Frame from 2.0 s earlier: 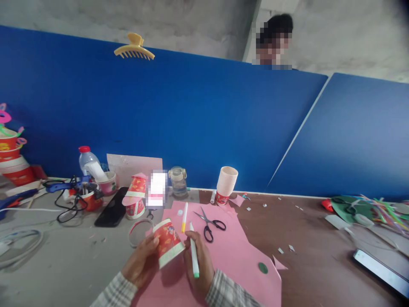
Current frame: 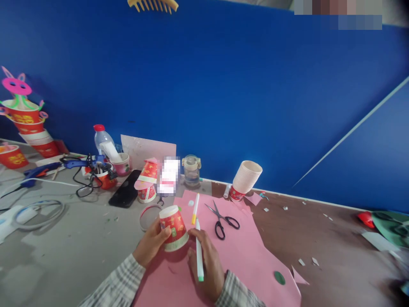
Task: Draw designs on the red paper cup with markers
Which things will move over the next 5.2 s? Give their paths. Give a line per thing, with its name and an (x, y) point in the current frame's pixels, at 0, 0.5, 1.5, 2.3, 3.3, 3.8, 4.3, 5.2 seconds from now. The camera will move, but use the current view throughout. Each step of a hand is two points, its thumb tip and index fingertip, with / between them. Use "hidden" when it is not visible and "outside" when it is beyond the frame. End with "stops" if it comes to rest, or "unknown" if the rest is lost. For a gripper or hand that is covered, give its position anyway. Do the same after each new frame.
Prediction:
white marker with green end: (199, 253) (199, 251) hidden (214, 236) (201, 249) (199, 260) (200, 256) (199, 250)
left hand: (169, 229)/(171, 213) (168, 230)/(170, 210) (170, 231)/(173, 211) (172, 232)/(176, 213) (166, 225)/(171, 212) (170, 226)/(174, 215) (162, 222)/(172, 217) (164, 222)/(171, 216)

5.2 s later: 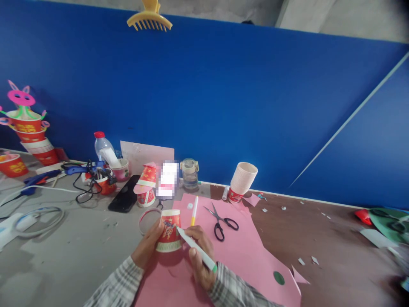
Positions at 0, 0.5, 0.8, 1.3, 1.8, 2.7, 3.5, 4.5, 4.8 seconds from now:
right hand: (193, 248)/(184, 234) (192, 243)/(184, 235) (192, 241)/(184, 235) (191, 242)/(184, 236) (191, 246)/(184, 240) (192, 238)/(186, 233) (191, 241)/(185, 237) stops

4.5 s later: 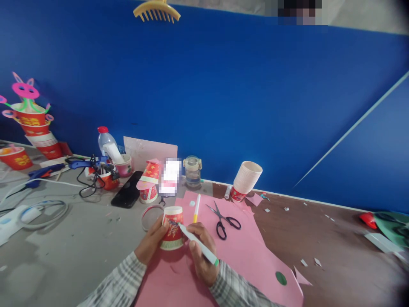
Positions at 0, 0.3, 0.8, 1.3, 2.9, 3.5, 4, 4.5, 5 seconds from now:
white marker with green end: (199, 245) (200, 245) (201, 246) (198, 251) (194, 251) (196, 253) (197, 247) (196, 251) (195, 255)
right hand: (191, 240)/(186, 233) (192, 240)/(187, 233) (194, 240)/(188, 234) (189, 246)/(184, 236) (186, 248)/(181, 238) (189, 249)/(183, 241) (190, 242)/(185, 234) (188, 245)/(183, 237) (187, 250)/(182, 239)

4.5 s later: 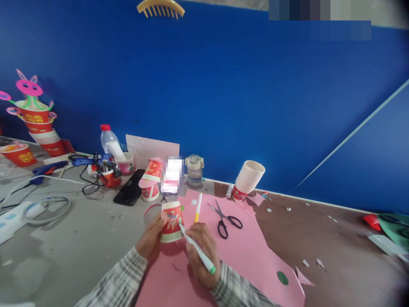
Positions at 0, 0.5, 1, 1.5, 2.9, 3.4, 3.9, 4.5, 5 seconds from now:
red patterned paper cup: (172, 222) (172, 221) (171, 220) (174, 218) (165, 215) (168, 216) (169, 214) (169, 219) (173, 221)
white marker with green end: (197, 249) (197, 253) (201, 247) (199, 241) (206, 243) (205, 241) (211, 221) (216, 206) (214, 204)
left hand: (167, 217)/(173, 207) (167, 217)/(173, 207) (166, 216)/(172, 206) (167, 220)/(173, 204) (153, 218)/(169, 208) (154, 220)/(170, 210) (154, 216)/(171, 209) (161, 219)/(170, 208) (167, 224)/(171, 209)
right hand: (190, 244)/(185, 235) (189, 248)/(184, 238) (192, 242)/(186, 229) (191, 237)/(188, 223) (197, 239)/(198, 222) (196, 237)/(197, 222) unknown

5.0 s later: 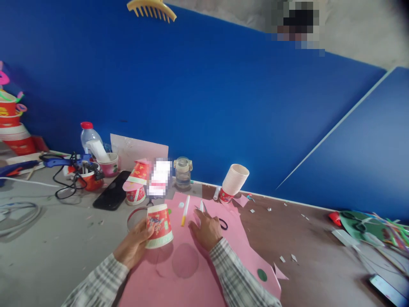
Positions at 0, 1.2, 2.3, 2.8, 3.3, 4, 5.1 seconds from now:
red patterned paper cup: (158, 226) hidden (168, 227) stops
white marker with green end: (201, 206) (195, 204) (182, 228) (179, 228) (176, 243) (185, 222) (182, 226)
white marker with yellow end: (185, 210) (191, 207) (159, 225) (158, 238) (138, 220) (149, 228) (154, 238)
yellow marker cap: hidden hidden hidden hidden (174, 264) (183, 243) (178, 247)
right hand: (190, 221)/(193, 211) (181, 225)/(187, 215) (173, 251)/(169, 248) (164, 252)/(168, 255) (169, 263)/(176, 268) (175, 243)/(172, 238) (171, 247)/(173, 249)

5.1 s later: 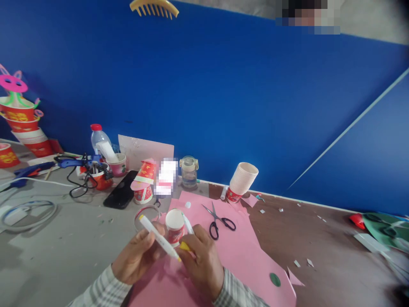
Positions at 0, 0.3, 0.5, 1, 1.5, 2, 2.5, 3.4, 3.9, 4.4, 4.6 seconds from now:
white marker with green end: (189, 225) (186, 226) (191, 219) (201, 211) (209, 204) (206, 208) (200, 218) (191, 220) stops
white marker with yellow end: (160, 238) (157, 232) (156, 231) (157, 236) (156, 231) (158, 232) (159, 234) (212, 225) (208, 231) (217, 250) (201, 258)
yellow marker cap: (185, 247) (185, 249) (190, 240) (200, 229) (199, 246) (199, 246) (199, 246) (199, 246) (199, 246) (199, 246) hidden
left hand: (153, 234)/(157, 235) (152, 230)/(157, 230) (151, 228)/(156, 228) (151, 232)/(158, 232) (151, 230)/(157, 227) (151, 230)/(157, 228) (153, 231)/(159, 231) (158, 234)/(155, 217) (178, 243)/(171, 210) (172, 231)/(175, 209) (170, 232)/(174, 209)
right hand: (177, 247)/(179, 249) (174, 249)/(179, 252) (181, 239)/(188, 243) (193, 225)/(197, 225) (207, 215)/(201, 207) (199, 219)/(195, 212) (195, 220)/(195, 211) (198, 226)/(199, 228) (200, 225)/(197, 212) (205, 240)/(195, 228) (192, 247)/(189, 237)

